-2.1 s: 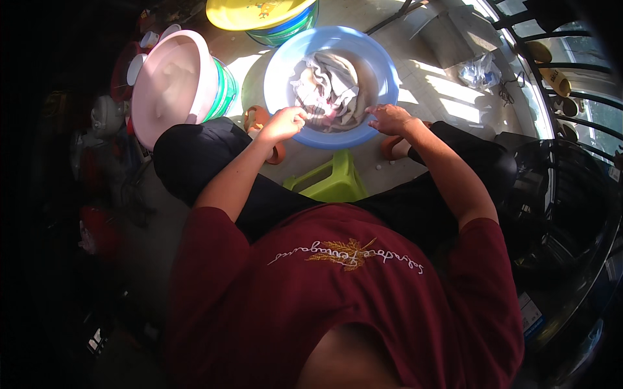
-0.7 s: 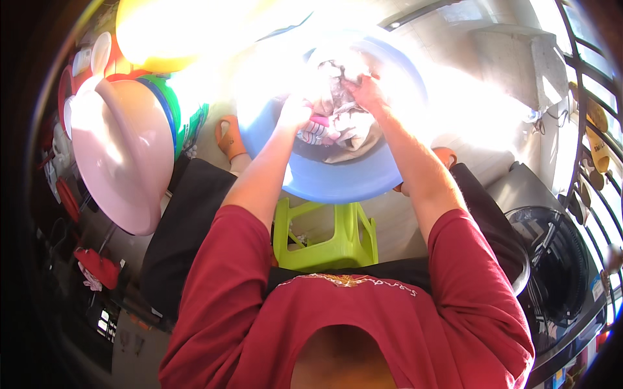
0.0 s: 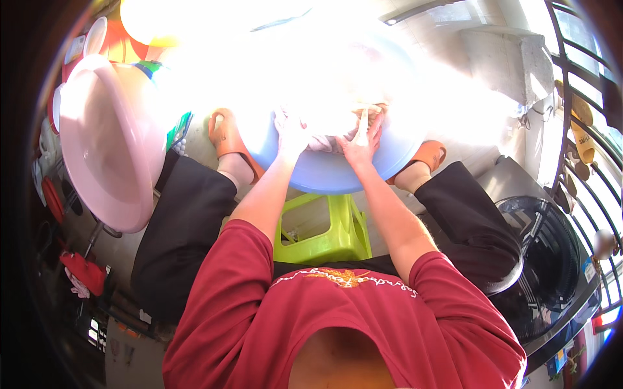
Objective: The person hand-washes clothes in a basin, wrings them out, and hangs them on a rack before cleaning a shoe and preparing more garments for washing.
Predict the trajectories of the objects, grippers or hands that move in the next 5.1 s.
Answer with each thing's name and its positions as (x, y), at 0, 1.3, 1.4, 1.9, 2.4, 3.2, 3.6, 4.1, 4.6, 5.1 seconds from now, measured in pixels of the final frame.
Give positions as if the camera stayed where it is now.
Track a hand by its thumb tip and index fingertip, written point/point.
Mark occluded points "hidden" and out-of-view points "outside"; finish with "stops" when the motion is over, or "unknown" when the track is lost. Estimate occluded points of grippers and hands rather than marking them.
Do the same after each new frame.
bundle of wet clothes: (331, 119) (327, 117) (326, 117) (323, 105) (329, 119) (317, 106) (326, 117) (327, 114) (333, 105) (327, 97)
left hand: (309, 122)/(295, 106) (306, 134)/(311, 119) (305, 129)/(309, 119) (295, 94)/(299, 86) (312, 147)/(322, 129) (296, 98)/(299, 90) (319, 132)/(316, 106) (310, 104)/(306, 93) (327, 143)/(323, 110) (330, 146)/(340, 118)
right hand: (339, 134)/(366, 110) (329, 123)/(342, 106) (331, 118)/(342, 106) (330, 98)/(335, 92) (333, 140)/(341, 125) (314, 127)/(315, 108) (338, 128)/(351, 102) (339, 92)/(345, 87) (366, 129)/(368, 116) (354, 147)/(370, 115)

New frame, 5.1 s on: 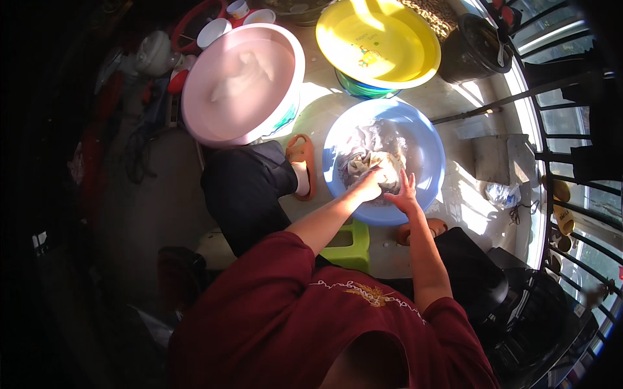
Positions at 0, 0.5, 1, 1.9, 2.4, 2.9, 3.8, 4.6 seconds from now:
left hand: (372, 185)/(384, 168) (375, 202)/(378, 196) (379, 189)/(390, 182) (380, 188)/(389, 185) (370, 198)/(378, 184) (357, 193)/(363, 187) (325, 162)/(323, 153) (327, 135)/(324, 134)
right hand: (386, 194)/(402, 175) (396, 193)/(398, 189) (404, 181)/(401, 178) (396, 179)/(402, 169) (375, 195)/(383, 185) (375, 199)/(374, 202) (409, 199)/(414, 196) (421, 188)/(426, 193)

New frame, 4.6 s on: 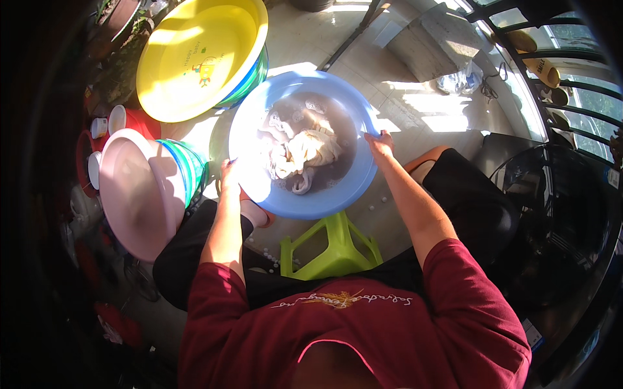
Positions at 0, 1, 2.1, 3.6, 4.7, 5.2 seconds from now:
blue plastic basin: (305, 144) (371, 142) (295, 159) (329, 141) (294, 162) (287, 168)
gray concrete block: (435, 43) (435, 43) (435, 43) (436, 58) (403, 99) (403, 99)
left hand: (241, 157)/(240, 156) (296, 128)/(310, 135) (211, 166)/(218, 170) (402, 48)/(394, 58) (234, 141)/(224, 135) (201, 170)/(219, 168)
right hand: (367, 135)/(377, 134) (433, 143)/(435, 144) (353, 163)/(358, 173) (447, 76)/(445, 78) (363, 171)/(355, 172) (364, 160)/(355, 166)

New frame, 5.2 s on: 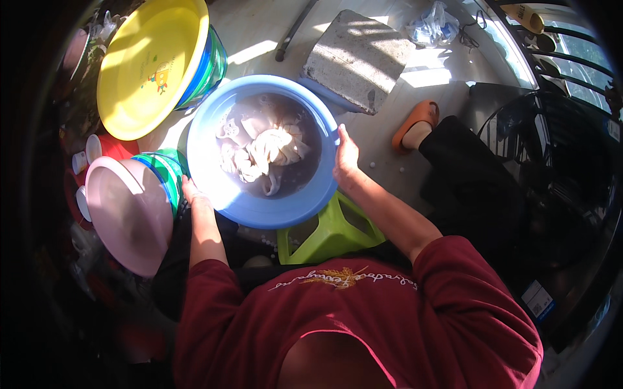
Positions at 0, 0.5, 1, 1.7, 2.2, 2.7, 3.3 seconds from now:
blue plastic basin: (264, 152) (281, 167) (374, 72) (372, 55) (372, 55) (372, 55) (298, 123)
left hand: (181, 173)/(199, 166) (145, 182)/(173, 173) (192, 31)/(228, 47) (277, 60)/(297, 60) (282, 74)/(300, 75) (251, 118)/(270, 116) (186, 170)/(208, 155)
right hand: (342, 128)/(334, 136) (408, 99)/(376, 116) (492, 41)/(473, 50) (441, 107)/(427, 106) (422, 124)/(411, 125) (391, 101)/(381, 105) (418, 100)/(403, 97)

